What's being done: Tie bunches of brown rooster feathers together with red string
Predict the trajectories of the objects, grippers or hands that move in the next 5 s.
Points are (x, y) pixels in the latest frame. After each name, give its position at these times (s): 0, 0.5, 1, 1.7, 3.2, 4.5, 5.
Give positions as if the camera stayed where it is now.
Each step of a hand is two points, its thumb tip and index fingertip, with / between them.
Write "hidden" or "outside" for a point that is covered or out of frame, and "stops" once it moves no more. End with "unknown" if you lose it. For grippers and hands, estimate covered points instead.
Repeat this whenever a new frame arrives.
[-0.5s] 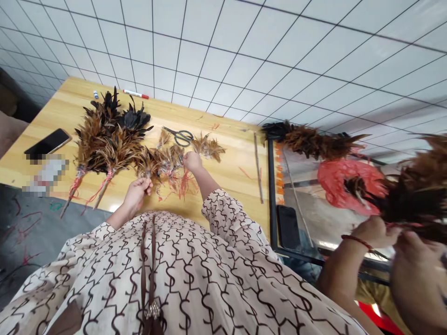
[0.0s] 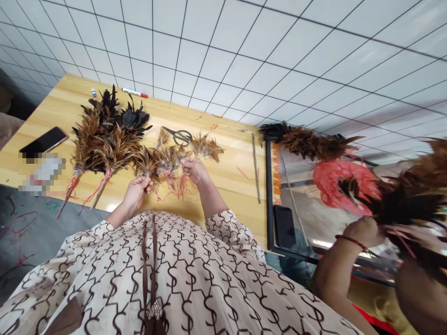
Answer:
red tying string: hidden (154, 187) (153, 187) (156, 190) (156, 192) (165, 186) (155, 192)
left hand: (154, 176)/(148, 182) (157, 178)/(152, 185) (159, 181)/(151, 187) (160, 187)/(157, 190) (150, 178)/(146, 182) (157, 177)/(154, 180) (160, 182)/(153, 188)
right hand: (177, 161)/(184, 164) (148, 178)/(156, 182) (149, 180)/(157, 179) (151, 180)/(161, 187) (163, 197)/(160, 198) (178, 187)/(177, 191) (159, 191)/(158, 192)

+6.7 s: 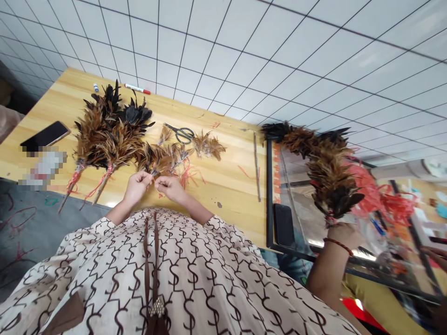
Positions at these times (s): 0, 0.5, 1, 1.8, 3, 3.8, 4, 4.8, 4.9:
left hand: (153, 176)/(151, 181) (159, 188)/(156, 192) (150, 181)/(149, 185) (151, 181)/(150, 184) (154, 181)/(151, 181) (156, 184)/(153, 183) (157, 183)/(153, 183) (159, 185)/(154, 184) (158, 184)/(152, 180)

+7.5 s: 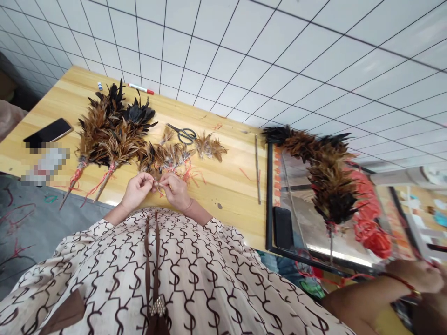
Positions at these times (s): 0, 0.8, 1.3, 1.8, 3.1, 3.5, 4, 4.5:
right hand: (161, 183)/(160, 188) (160, 180)/(166, 186) (161, 180)/(168, 183) (160, 181)/(167, 185) (205, 155)/(204, 156) (196, 155)/(195, 158) (181, 157)/(183, 159) (181, 158)/(185, 160)

